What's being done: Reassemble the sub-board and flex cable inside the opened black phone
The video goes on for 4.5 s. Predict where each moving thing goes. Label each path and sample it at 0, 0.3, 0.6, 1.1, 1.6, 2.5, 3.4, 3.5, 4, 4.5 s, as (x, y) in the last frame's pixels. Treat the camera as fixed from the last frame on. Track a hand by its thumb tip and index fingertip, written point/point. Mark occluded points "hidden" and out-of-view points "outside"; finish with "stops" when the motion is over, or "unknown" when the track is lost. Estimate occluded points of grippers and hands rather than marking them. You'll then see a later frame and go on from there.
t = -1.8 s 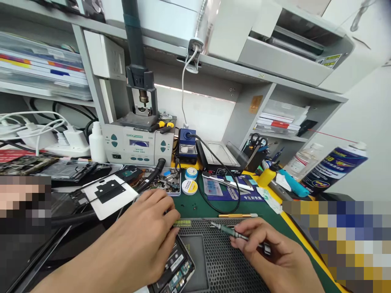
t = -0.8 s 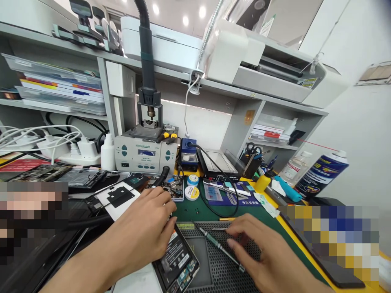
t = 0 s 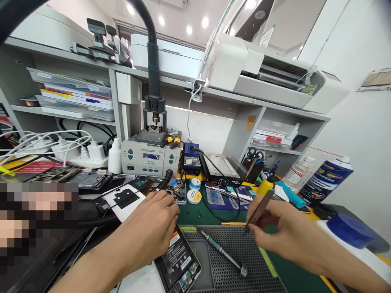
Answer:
silver metal tweezers: (259, 210) (219, 193) (207, 190) (204, 191) (217, 202) (227, 215) stops
opened black phone: (173, 254) (173, 257) (174, 257) (174, 258) (173, 259) (181, 251) stops
left hand: (175, 213)/(173, 226) (173, 216)/(171, 228) (172, 218)/(172, 227) (170, 219)/(171, 227) (175, 218)/(174, 227) (200, 240)/(195, 255) (199, 229)/(197, 241) (198, 230)/(195, 243) (201, 235)/(198, 245) (203, 238)/(200, 247)
right hand: (251, 225)/(252, 229) (205, 200)/(205, 200) (192, 200)/(192, 200) (189, 203)/(189, 201) (208, 205)/(209, 203) (220, 216)/(220, 214) (222, 213)/(220, 213) (221, 213)/(220, 213) stops

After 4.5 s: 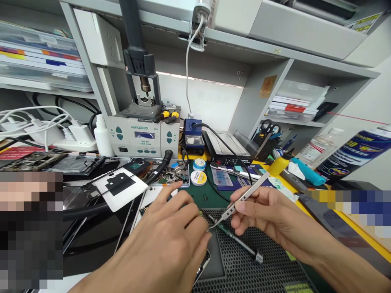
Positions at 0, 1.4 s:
silver metal tweezers: (241, 200) (231, 214)
left hand: (212, 230)/(208, 238) (191, 240)/(195, 261)
right hand: (235, 203)/(233, 199) (223, 218)/(222, 220)

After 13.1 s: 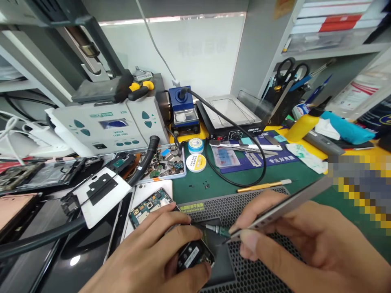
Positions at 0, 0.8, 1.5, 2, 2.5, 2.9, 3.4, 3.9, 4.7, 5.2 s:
green and silver precision screwdriver: (227, 233) (227, 233) (227, 233) (227, 233) (227, 233) (227, 233) (227, 233) (243, 241) (239, 229) (236, 237)
silver metal tweezers: (278, 212) (279, 204) (285, 214) (360, 168) (350, 108) (281, 124) (246, 161) (273, 193) stops
opened black phone: (172, 234) (178, 252) (178, 244) (179, 240) (181, 237) (182, 234) (183, 238) (180, 249) (182, 248) (183, 252)
left hand: (182, 248)/(211, 269) (159, 264)/(178, 277) (158, 253)/(173, 265) (159, 247)/(172, 262) unknown
right hand: (240, 230)/(237, 228) (296, 197)/(290, 199) (311, 212)/(308, 210) (315, 166)/(319, 169) (311, 112)/(294, 113) (273, 143)/(269, 138) (250, 164)/(246, 153) (259, 250)/(265, 229) (254, 244)/(257, 247) (255, 259)/(255, 258)

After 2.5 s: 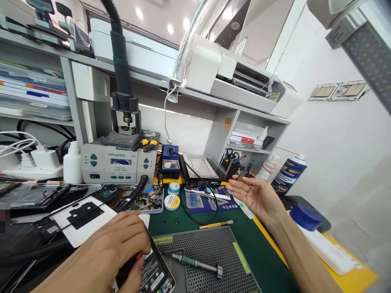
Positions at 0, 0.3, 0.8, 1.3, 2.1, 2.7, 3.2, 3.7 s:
green and silver precision screwdriver: (195, 264) (195, 264) (195, 264) (198, 264) (196, 258) (194, 265) (195, 266) (210, 243)
silver metal tweezers: (238, 178) (221, 180) (205, 200) (207, 206) (207, 206) (207, 206) (207, 206) hidden
opened black phone: (148, 268) (149, 266) (151, 267) (147, 276) (150, 273) (150, 277) (150, 274) (147, 285)
right hand: (234, 177)/(230, 176) (221, 191)/(220, 188) (209, 206)/(208, 198) (206, 259)/(211, 247) (204, 261)/(206, 264) (203, 273)/(204, 274) (202, 273)/(203, 273) (210, 244)/(214, 253)

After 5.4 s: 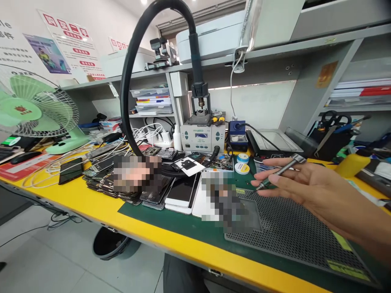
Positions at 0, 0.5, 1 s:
green and silver precision screwdriver: (279, 173) (270, 180) (264, 183)
right hand: (268, 171)/(262, 165) (262, 179)/(270, 149) (261, 191)/(269, 153)

